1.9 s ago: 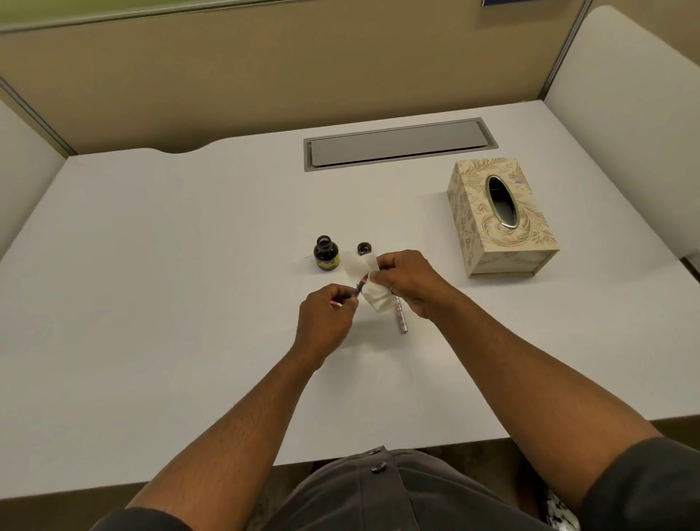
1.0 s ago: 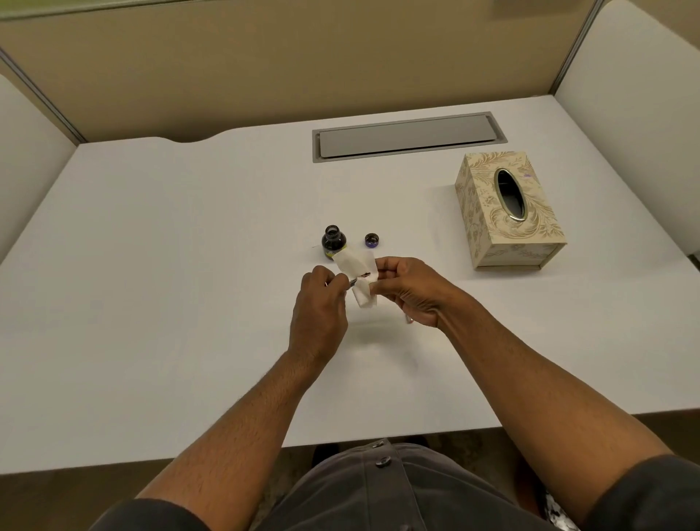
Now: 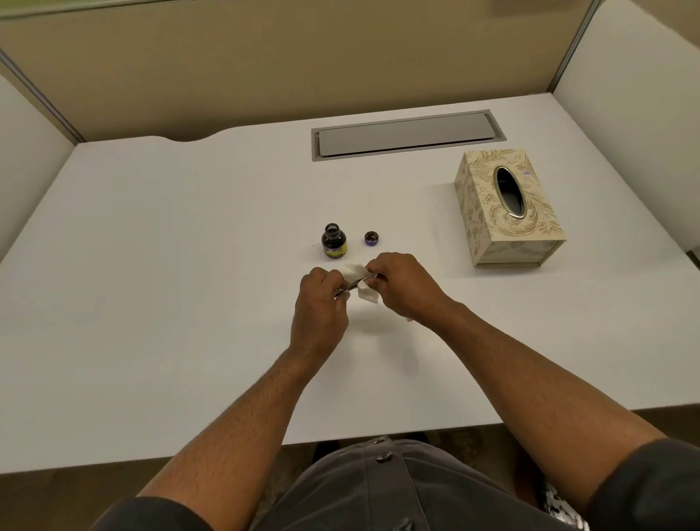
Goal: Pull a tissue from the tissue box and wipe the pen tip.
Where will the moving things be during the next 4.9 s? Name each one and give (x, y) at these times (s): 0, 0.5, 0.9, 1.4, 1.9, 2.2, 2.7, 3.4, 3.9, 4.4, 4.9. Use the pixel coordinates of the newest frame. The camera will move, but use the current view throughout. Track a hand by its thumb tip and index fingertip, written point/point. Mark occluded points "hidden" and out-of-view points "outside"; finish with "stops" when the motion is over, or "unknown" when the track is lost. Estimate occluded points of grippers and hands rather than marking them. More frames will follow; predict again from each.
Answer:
white tissue: (362, 281) (367, 286) (373, 287) (380, 265) (365, 267) (371, 263) (369, 265) (362, 277) (367, 281) (365, 279) (371, 286)
left hand: (341, 294)/(342, 290) (341, 299)/(342, 297) (334, 296)/(339, 296) (350, 281)/(343, 277) (345, 286)/(342, 285) (332, 280)/(334, 284) (350, 285)/(348, 278) (348, 287)/(347, 286) (347, 293)/(350, 290) (342, 293)/(343, 288) (345, 298)/(349, 292)
right hand: (368, 276)/(371, 282) (374, 279)/(387, 288) (379, 281)/(390, 290) (383, 263)/(392, 273) (369, 274)/(366, 260) (376, 270)/(372, 257) (373, 272)/(368, 254) (360, 275)/(358, 271) (367, 275)/(365, 281) (361, 275)/(359, 274) (364, 278)/(363, 282)

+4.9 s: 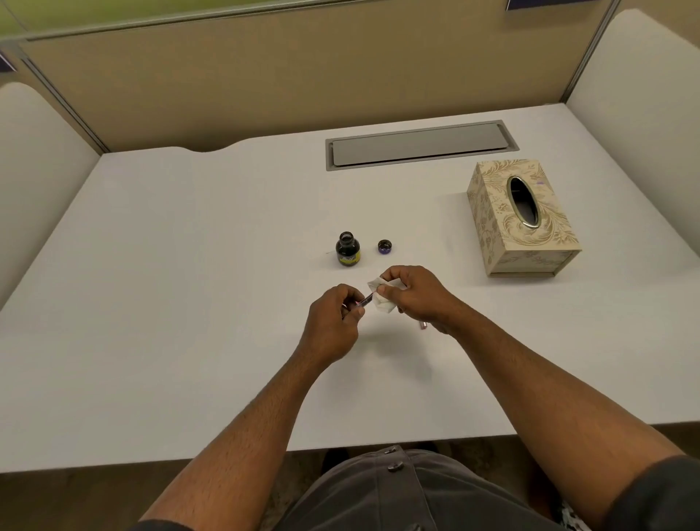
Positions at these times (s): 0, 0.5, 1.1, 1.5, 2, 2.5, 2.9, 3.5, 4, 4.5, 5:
pink-tipped fountain pen: (361, 303) (362, 296) (351, 295) (362, 299) (362, 300) (352, 303) (354, 303) (348, 284) (346, 281) (353, 287) (360, 288)
silvery pink pen barrel: (422, 324) (422, 324) (422, 324) (422, 324) (422, 324) (422, 324) (424, 296) (389, 322) (378, 333) (380, 321) (378, 316)
white tissue: (385, 293) (400, 280) (388, 271) (374, 281) (366, 290) (357, 295) (358, 295) (352, 274) (355, 271) (363, 279) (368, 284)
left hand: (360, 305)/(363, 299) (360, 302)/(363, 297) (347, 298)/(349, 290) (365, 289)/(373, 283) (364, 292)/(373, 285) (353, 292)/(365, 290) (355, 294)/(365, 289) (346, 272)/(355, 268) (346, 272)/(359, 266) (356, 281)/(366, 272) (357, 288)/(371, 280)
right hand: (378, 286)/(377, 290) (402, 274)/(400, 276) (390, 269)/(386, 266) (380, 282)/(386, 279) (367, 288)/(365, 285) (438, 293)/(427, 282) (420, 304)/(428, 303) (377, 328)/(377, 328) (369, 335)/(366, 337) (369, 323)/(365, 326) (366, 309)/(362, 313)

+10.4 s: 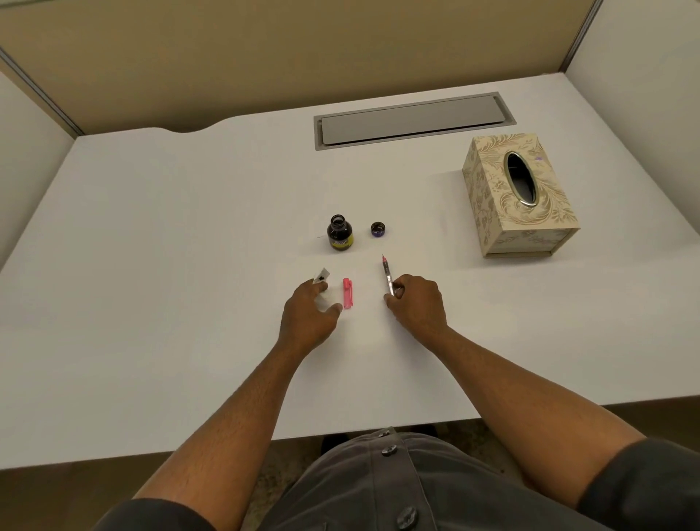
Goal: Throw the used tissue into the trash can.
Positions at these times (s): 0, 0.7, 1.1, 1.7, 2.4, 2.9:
white tissue: (320, 278) (331, 279) (374, 290) (465, 375) outside outside
left hand: (341, 303)/(326, 282) (337, 297)/(341, 283) (370, 298)/(366, 283) (454, 375)/(461, 374) outside outside
right hand: (390, 295)/(393, 294) (385, 285)/(399, 281) (388, 297)/(387, 286) (464, 386)/(467, 376) outside outside

